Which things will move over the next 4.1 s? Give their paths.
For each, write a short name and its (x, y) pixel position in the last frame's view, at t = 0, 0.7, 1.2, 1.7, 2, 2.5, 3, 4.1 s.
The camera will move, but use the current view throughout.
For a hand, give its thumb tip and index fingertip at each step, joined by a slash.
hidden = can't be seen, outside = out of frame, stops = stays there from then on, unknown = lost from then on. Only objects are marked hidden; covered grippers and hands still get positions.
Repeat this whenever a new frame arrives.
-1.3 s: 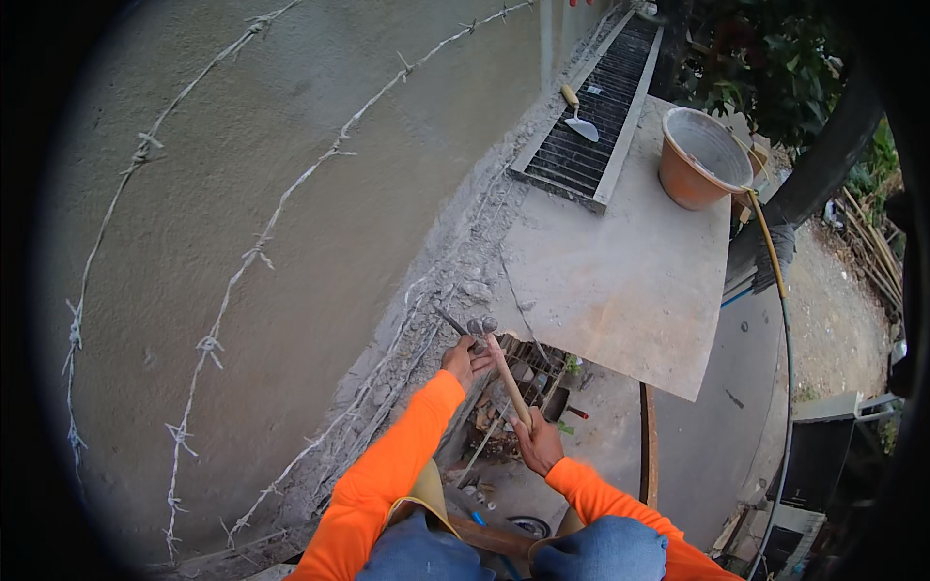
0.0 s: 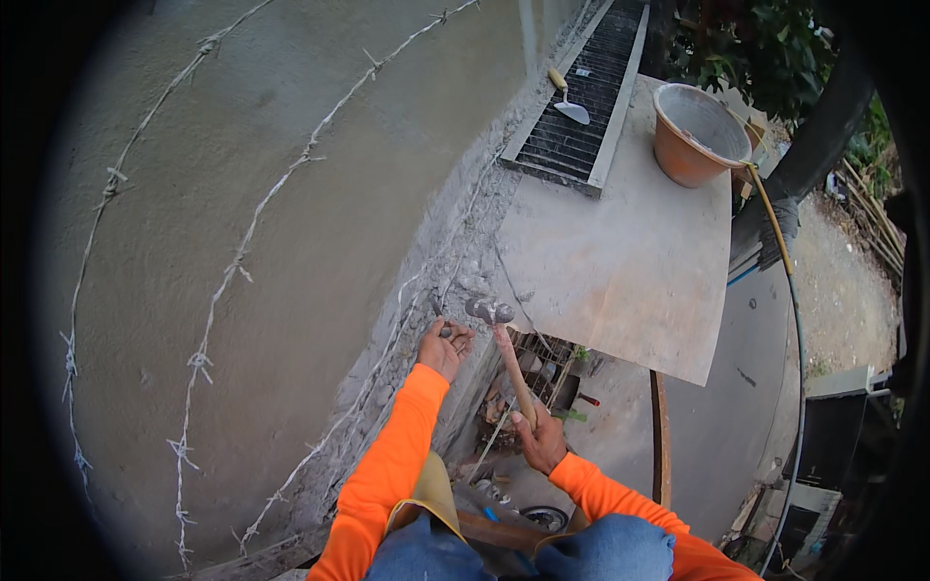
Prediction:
hammer with wooden handle: (513, 366) (435, 382) (440, 368) (447, 364) (474, 368) (497, 361) (466, 356) (517, 363)
metal chisel: (440, 315) (414, 307) (419, 303) (414, 305) (431, 336) (441, 304) (432, 300) (431, 311)
left hand: (438, 315)/(449, 324) (402, 306)/(417, 305) (400, 306)/(419, 306) (399, 309)/(416, 305) (428, 328)/(438, 331) (436, 298)/(453, 298) (427, 302)/(439, 302) (430, 315)/(439, 318)
right hand: (515, 415)/(523, 416) (477, 415)/(488, 405) (477, 412)/(486, 404) (485, 403)/(495, 396) (493, 412)/(505, 409) (506, 405)/(517, 405) (496, 401)/(510, 399) (526, 414)/(537, 418)

